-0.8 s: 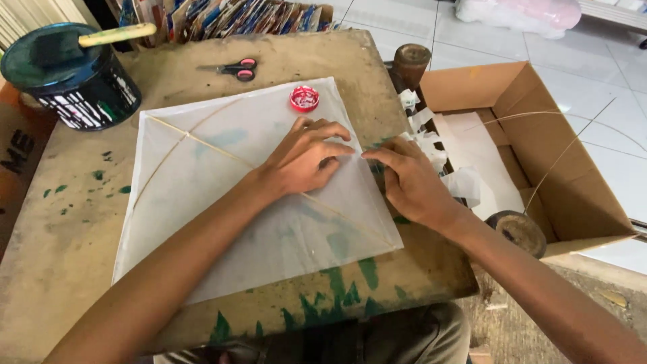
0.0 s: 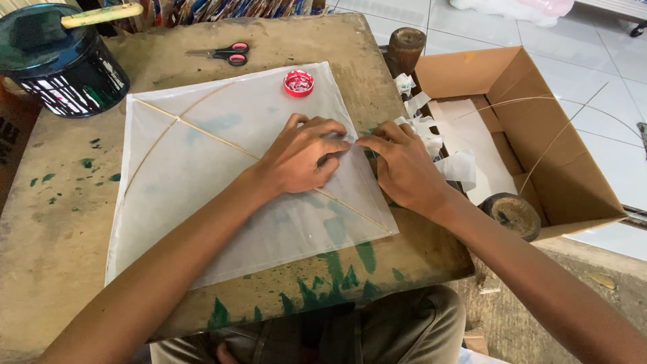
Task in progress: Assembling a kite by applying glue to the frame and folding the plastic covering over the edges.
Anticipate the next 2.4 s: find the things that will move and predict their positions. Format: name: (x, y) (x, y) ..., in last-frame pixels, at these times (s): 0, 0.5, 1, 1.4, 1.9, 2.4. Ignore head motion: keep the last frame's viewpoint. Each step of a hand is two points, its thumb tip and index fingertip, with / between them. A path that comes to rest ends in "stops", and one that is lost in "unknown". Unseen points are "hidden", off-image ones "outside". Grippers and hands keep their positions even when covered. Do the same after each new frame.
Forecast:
left hand: (331, 156)/(345, 155) (329, 156)/(348, 149) (329, 156)/(348, 149) (331, 154)/(347, 150) (329, 152)/(348, 141) (311, 103)/(275, 61)
right hand: (383, 153)/(357, 144) (382, 155)/(354, 148) (386, 165)/(361, 163) (389, 177)/(363, 173) (405, 166)/(376, 151) (357, 109)/(340, 80)

